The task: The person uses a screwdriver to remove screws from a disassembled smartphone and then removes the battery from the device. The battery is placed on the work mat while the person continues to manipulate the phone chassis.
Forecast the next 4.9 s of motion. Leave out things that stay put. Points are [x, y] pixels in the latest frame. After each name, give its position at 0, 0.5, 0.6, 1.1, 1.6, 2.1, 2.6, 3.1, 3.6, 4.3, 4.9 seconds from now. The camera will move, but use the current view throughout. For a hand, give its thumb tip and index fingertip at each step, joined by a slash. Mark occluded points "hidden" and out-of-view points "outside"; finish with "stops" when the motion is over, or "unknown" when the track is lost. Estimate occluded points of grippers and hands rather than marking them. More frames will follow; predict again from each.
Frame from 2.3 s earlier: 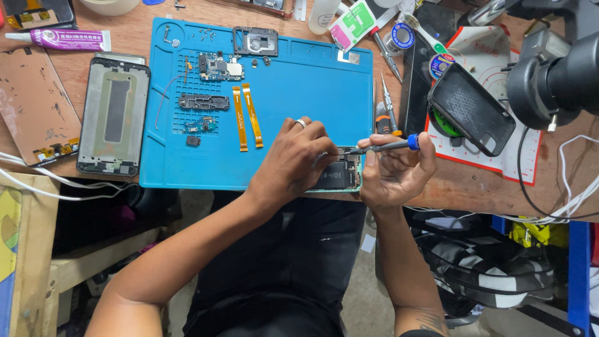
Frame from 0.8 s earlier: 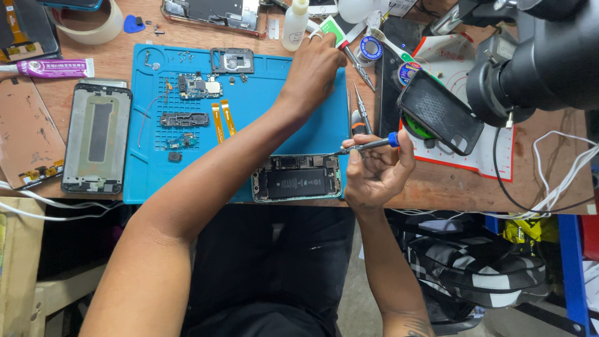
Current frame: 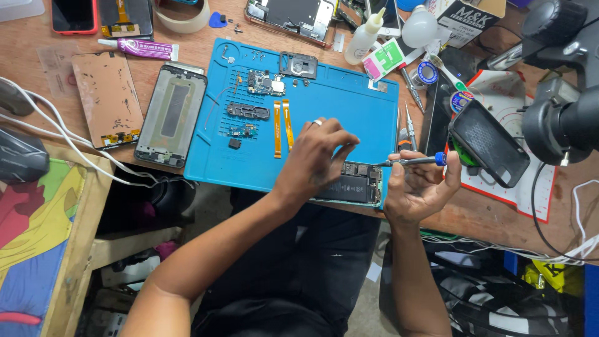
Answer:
blue-capped precision screwdriver: [414, 161] [407, 166] [400, 169] [400, 168] [394, 168] [392, 167] [392, 166] [388, 168] [378, 163] [372, 173] [371, 169]
left hand: [353, 149]/[356, 144] [337, 150]/[340, 142] [336, 149]/[340, 141] [333, 147]/[336, 140] stops
right hand: [397, 167]/[452, 156] [388, 171]/[443, 159] [382, 174]/[437, 161] [380, 174]/[435, 160] [376, 174]/[425, 160] [375, 173]/[423, 159] [375, 173]/[425, 159] [368, 174]/[411, 160] [361, 171]/[400, 156] [356, 179]/[387, 164] [356, 178]/[388, 161]

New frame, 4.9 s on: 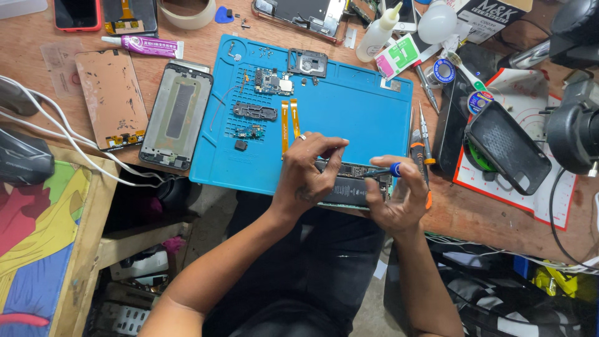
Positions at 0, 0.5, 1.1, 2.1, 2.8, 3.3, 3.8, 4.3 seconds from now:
blue-capped precision screwdriver: [384, 171] [387, 175] [389, 175] [410, 170] [418, 170] [428, 170] [437, 168] [434, 165]
left hand: [342, 150]/[344, 144] [342, 152]/[345, 145] [341, 151]/[344, 145] [361, 180]/[358, 167] [359, 174]/[355, 168] [372, 150]/[366, 145] [399, 76]/[402, 81] [397, 81]/[405, 82]
right hand: [367, 180]/[403, 165] [371, 180]/[408, 168] [373, 180]/[411, 168] [395, 177]/[450, 165] [401, 175]/[456, 165] [412, 175]/[467, 165] stops

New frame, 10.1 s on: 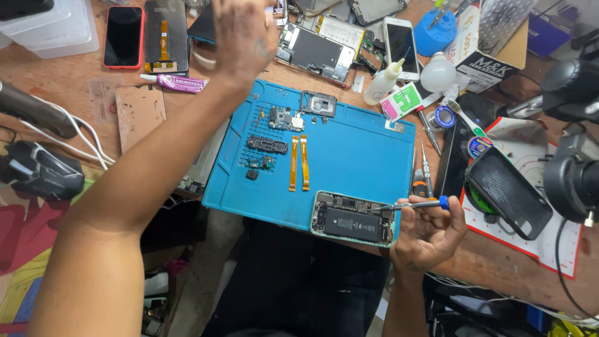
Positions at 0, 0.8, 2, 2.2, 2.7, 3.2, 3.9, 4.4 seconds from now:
blue-capped precision screwdriver: [418, 205] [440, 210] [393, 241] [385, 239] [380, 235] [370, 242] [392, 232] [388, 217]
left hand: [271, 19]/[273, 3] [346, 212]/[349, 205] [340, 208]/[342, 204] stops
right hand: [408, 209]/[454, 199] [433, 210]/[461, 198] [378, 219]/[388, 197] [372, 221]/[375, 202] [381, 223]/[369, 201] [377, 231]/[362, 204] [386, 210]/[383, 193] [371, 210]/[370, 194]

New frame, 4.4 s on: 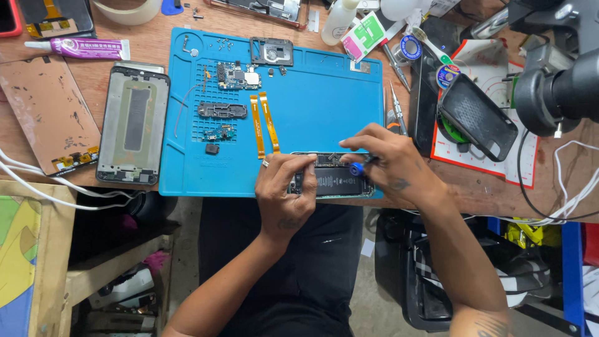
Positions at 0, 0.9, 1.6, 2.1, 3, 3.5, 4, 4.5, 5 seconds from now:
blue-capped precision screwdriver: [365, 166] [392, 84] [379, 82] [373, 80] [372, 82] [382, 84] [420, 101] [448, 174] [410, 167]
opened phone chassis with black battery: [331, 175] [333, 177] [334, 178] [335, 179] [332, 180] [334, 182] [335, 188] [341, 185] [335, 183]
left hand: [312, 165]/[313, 159] [312, 168]/[314, 163] [311, 168]/[312, 162] [310, 168]/[312, 162] [309, 168]/[310, 163] [308, 167]/[310, 162] [299, 171]/[301, 164] [313, 173]/[317, 164] [316, 206]/[312, 190]
right hand: [347, 161]/[344, 145] [379, 86]/[386, 82] [379, 81]/[374, 71] [372, 83]/[367, 70] [372, 83]/[366, 70] [370, 82]/[372, 79] [403, 99]/[388, 93] [424, 171]/[431, 146] [396, 167]/[399, 165]

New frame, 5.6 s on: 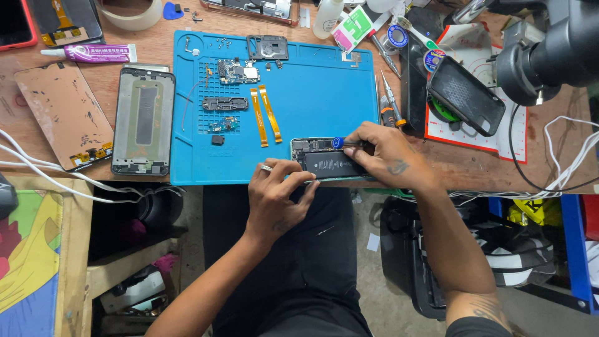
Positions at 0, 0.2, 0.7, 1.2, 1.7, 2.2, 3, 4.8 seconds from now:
blue-capped precision screwdriver: [351, 144] [348, 146] [341, 154] [340, 145] [338, 143] [338, 142] [339, 149] [346, 145]
right hand: [348, 151]/[345, 142] [346, 152]/[343, 143] [350, 157]/[340, 147] [341, 152]/[343, 143] [339, 152]/[346, 144] [335, 148]/[346, 144] [342, 152]/[341, 140] [345, 147]/[345, 135]

